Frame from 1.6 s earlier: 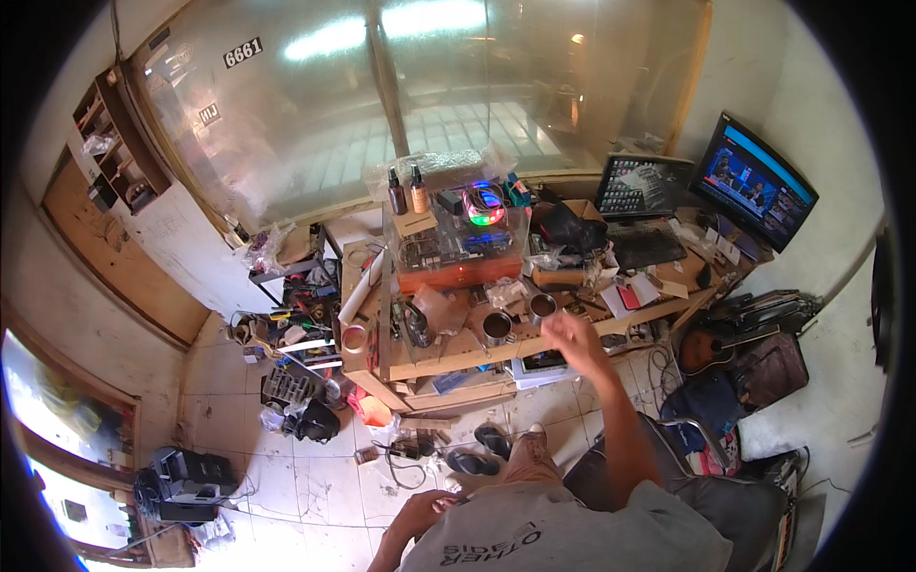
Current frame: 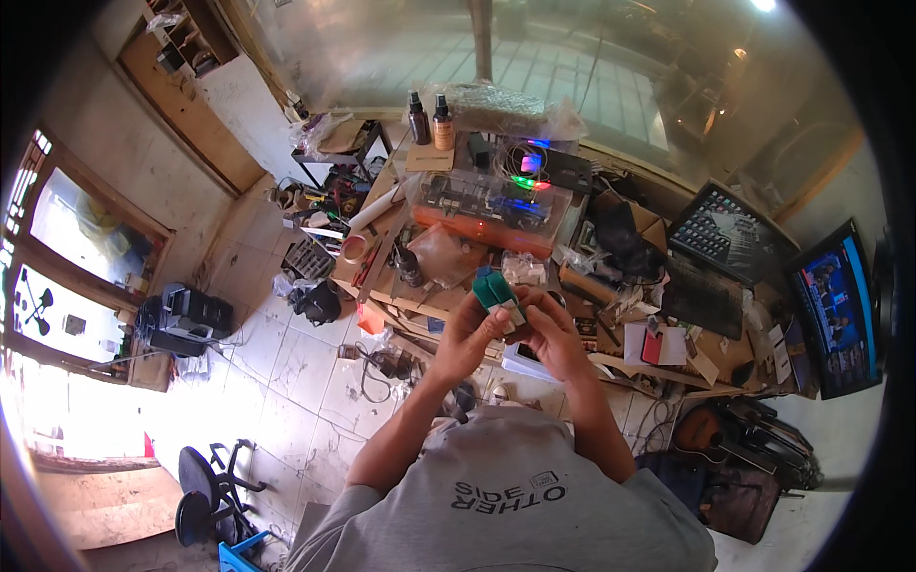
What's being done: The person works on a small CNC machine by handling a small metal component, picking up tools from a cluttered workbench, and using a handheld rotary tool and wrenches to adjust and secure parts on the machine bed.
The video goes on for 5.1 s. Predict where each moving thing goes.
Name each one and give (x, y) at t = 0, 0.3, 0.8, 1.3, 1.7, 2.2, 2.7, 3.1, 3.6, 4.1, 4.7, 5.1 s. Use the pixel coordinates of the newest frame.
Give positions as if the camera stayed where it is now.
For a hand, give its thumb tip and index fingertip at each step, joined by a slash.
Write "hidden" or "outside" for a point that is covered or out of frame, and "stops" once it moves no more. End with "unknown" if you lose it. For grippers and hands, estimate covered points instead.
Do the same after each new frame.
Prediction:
clear bit case with green cap: (502, 299) (500, 295) (499, 285) (543, 258) (588, 276) (647, 339) (514, 354) (374, 394) (338, 449) (267, 437) (208, 388) (180, 355)
green and blue bit case: (485, 290) (484, 298) (482, 304) (495, 313) (526, 204) (562, 156) (559, 181) (559, 181) (559, 181) (559, 181) hidden hidden
left hand: (507, 313)/(514, 287) (501, 322)/(494, 298) (498, 327)/(495, 310) (507, 333)/(507, 315) (543, 226)/(518, 213) (576, 171)/(540, 158) (475, 347)/(480, 349) (386, 394)/(395, 394) (352, 448)/(362, 451) (282, 424)/(293, 437) (224, 388)/(233, 393) (193, 359)/(200, 360)
right hand: (538, 309)/(520, 300) (505, 311)/(507, 298) (500, 300)/(499, 293) (546, 258)/(539, 255) (595, 274)/(588, 273) (652, 338)/(646, 336) (520, 370)/(518, 367) (465, 345)/(462, 350) (473, 324)/(465, 329) (347, 386)/(344, 394) (242, 413)/(254, 423) (242, 330)/(246, 339)

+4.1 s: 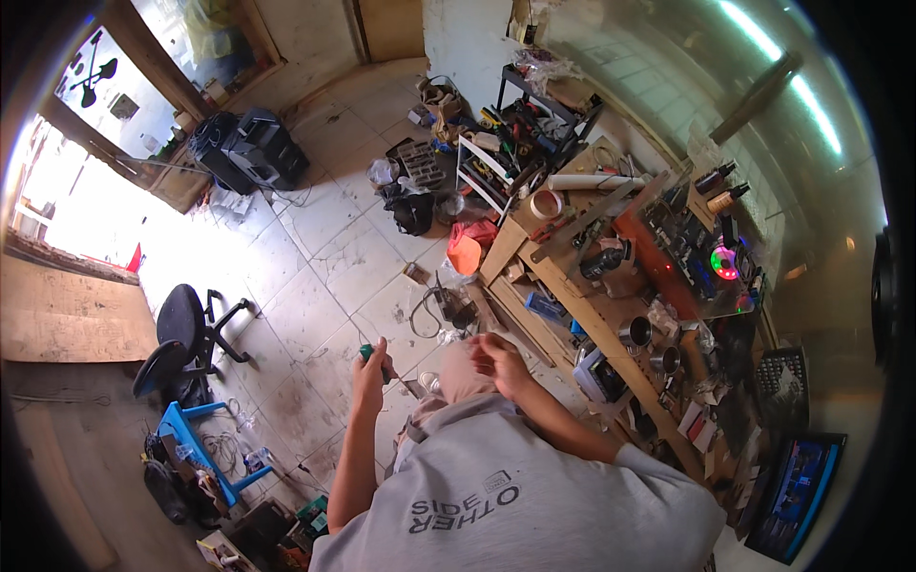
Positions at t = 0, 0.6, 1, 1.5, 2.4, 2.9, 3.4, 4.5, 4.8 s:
clear bit case with green cap: (369, 355) (306, 269) (270, 213) (281, 149) (275, 179) (344, 131) (406, 130) (430, 115) (430, 121)
bunch of green- and red-handled screwdrivers: hidden hidden hidden (513, 149) (513, 149) (516, 145) (513, 145) (450, 114) (461, 118)
left hand: (380, 341)/(385, 360) (311, 262)/(321, 273) (276, 205)/(283, 211) (291, 147)/(286, 156) (285, 184)/(274, 190) (353, 136)/(346, 144) (416, 133)/(411, 143) (433, 117)/(439, 129) (435, 128)/(436, 133)
right hand: (486, 337)/(474, 343) (328, 304)/(335, 321) (361, 204)/(357, 216) (402, 185)/(398, 191) (515, 180)/(530, 168) (516, 167)/(521, 161) (506, 166)/(515, 163) (435, 125)/(438, 124) (446, 129)/(443, 128)

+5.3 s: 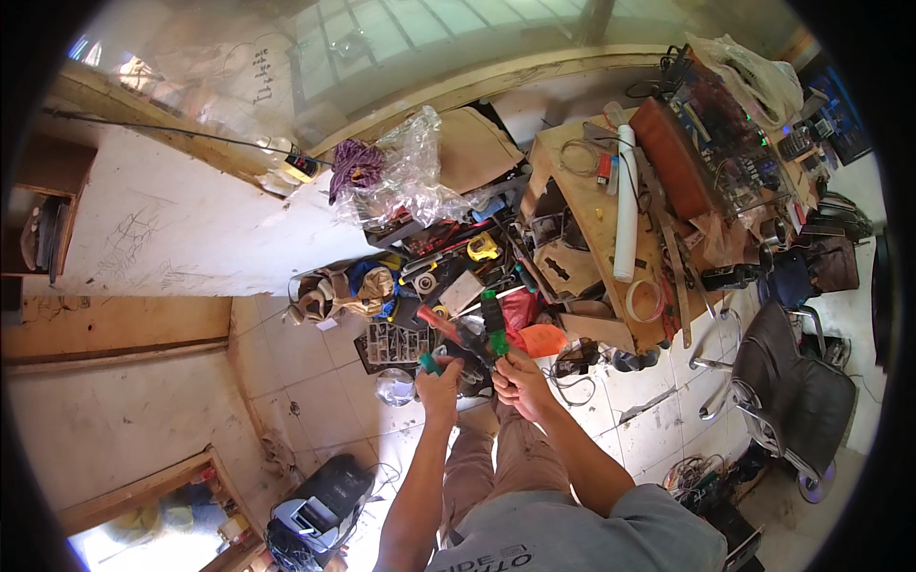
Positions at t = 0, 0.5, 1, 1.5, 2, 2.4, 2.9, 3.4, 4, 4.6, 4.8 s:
clear bit case with green cap: (429, 365) (449, 389) (441, 384) (423, 389) (455, 415) (439, 398) (415, 390) (393, 370) (414, 369) (433, 368) (441, 389)
bunch of green- and red-handled screwdrivers: (479, 332) (504, 355) (497, 359) (513, 353) (501, 353) (484, 362) (470, 366) (499, 386) (539, 382) (535, 384) (511, 382)
left hand: (459, 362)/(454, 363) (474, 390)/(468, 391) (463, 390)/(456, 390) (448, 392)/(443, 393) (477, 423)/(471, 422) (458, 405)/(452, 407) (441, 388)/(438, 387) (416, 372)/(411, 373) (439, 371)/(430, 370) (448, 364)/(450, 372) (451, 381)/(452, 398)
right hand: (501, 357)/(502, 369) (508, 375)/(507, 386) (511, 382)/(511, 393) (523, 380)/(506, 381) (513, 378)/(504, 388) (498, 387)/(492, 397) (487, 387)/(481, 396) (519, 404)/(512, 415) (554, 397)/(550, 411) (553, 400)/(549, 414) (532, 403)/(530, 416)

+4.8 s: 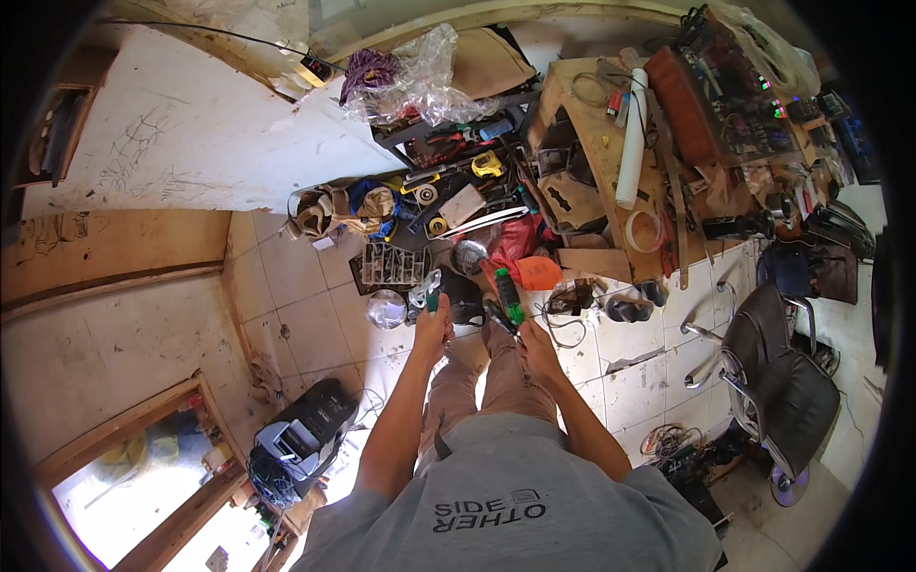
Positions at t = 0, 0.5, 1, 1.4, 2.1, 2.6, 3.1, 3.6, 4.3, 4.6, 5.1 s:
clear bit case with green cap: (432, 300) (448, 296) (427, 298) (409, 307) (411, 369) (410, 372) (417, 375) stops
bunch of green- and red-handled screwdrivers: (504, 297) (466, 275) (444, 288) (423, 299) (424, 360) (424, 364) (429, 366) stops
flat rectangular metal tin: (462, 206) (462, 206) (462, 206) (462, 206) (460, 206) (501, 197) (514, 216) (506, 200) (484, 216) (490, 215) (474, 205)
left hand: (443, 293)/(443, 311) (470, 298)/(466, 293) (467, 308)/(458, 297) (444, 324)/(439, 317) (440, 379)/(437, 377) (440, 383)/(436, 380) (444, 386)/(439, 382) (442, 384)/(438, 384) (443, 386)/(438, 384) stops
right hand: (523, 322)/(520, 336) (485, 312)/(482, 324) (458, 330)/(459, 340) (478, 312)/(478, 322) (466, 206)/(488, 206) (517, 199)/(524, 206) (530, 211)/(539, 215) (519, 199)/(528, 204) (492, 210)/(507, 209) (499, 207)/(513, 210) (477, 193)/(490, 178)

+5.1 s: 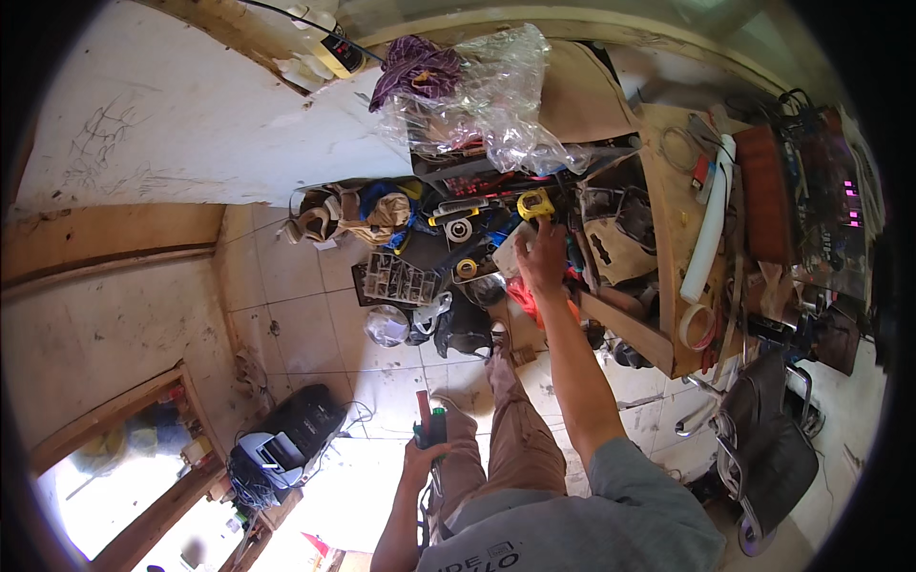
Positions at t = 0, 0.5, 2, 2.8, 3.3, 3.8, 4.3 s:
flat rectangular metal tin: (514, 250) hidden (495, 245) (563, 62) (550, 71) stops
right hand: (519, 235)/(536, 219) (472, 213)/(467, 198) (489, 182)/(502, 158) (556, 83)/(587, 34) (585, 171)/(588, 155) (460, 263)/(446, 253) (465, 228)/(451, 218)

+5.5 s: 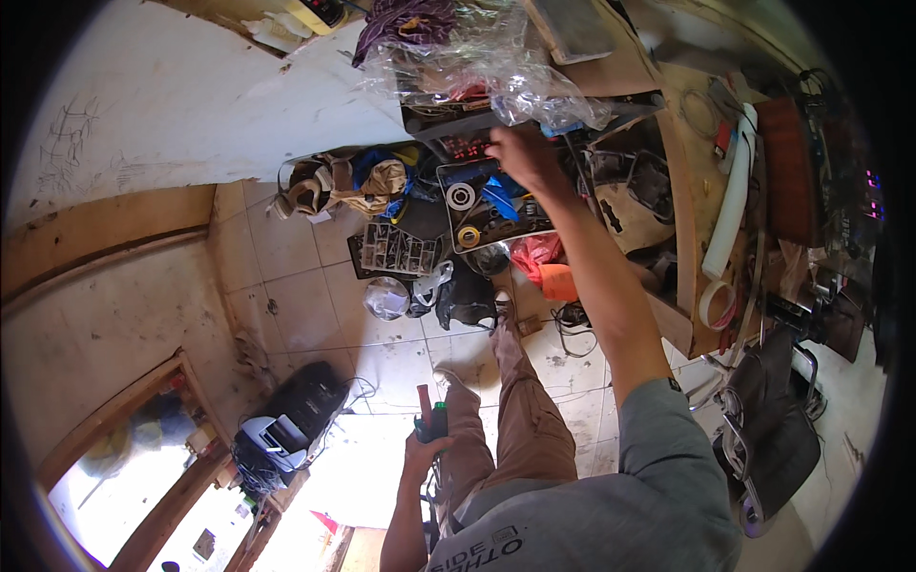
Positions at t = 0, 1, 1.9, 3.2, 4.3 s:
clear bit case with green cap: (418, 425) (418, 417) (420, 409) (421, 411) (426, 346)
bunch of green- and red-handled screwdrivers: (434, 418) (434, 410) (437, 402) (437, 405) (441, 332)
thin metal rod tool: hidden hidden hidden (525, 235) (466, 311)
left hand: (450, 439)/(441, 434) (447, 433)/(442, 429) (450, 426)/(447, 423) (450, 430)/(446, 423) (450, 356)/(470, 327)
right hand: (491, 155)/(501, 143) (485, 241)/(505, 218) (534, 236)/(538, 227) (544, 231)/(544, 226) (528, 342)/(520, 337)

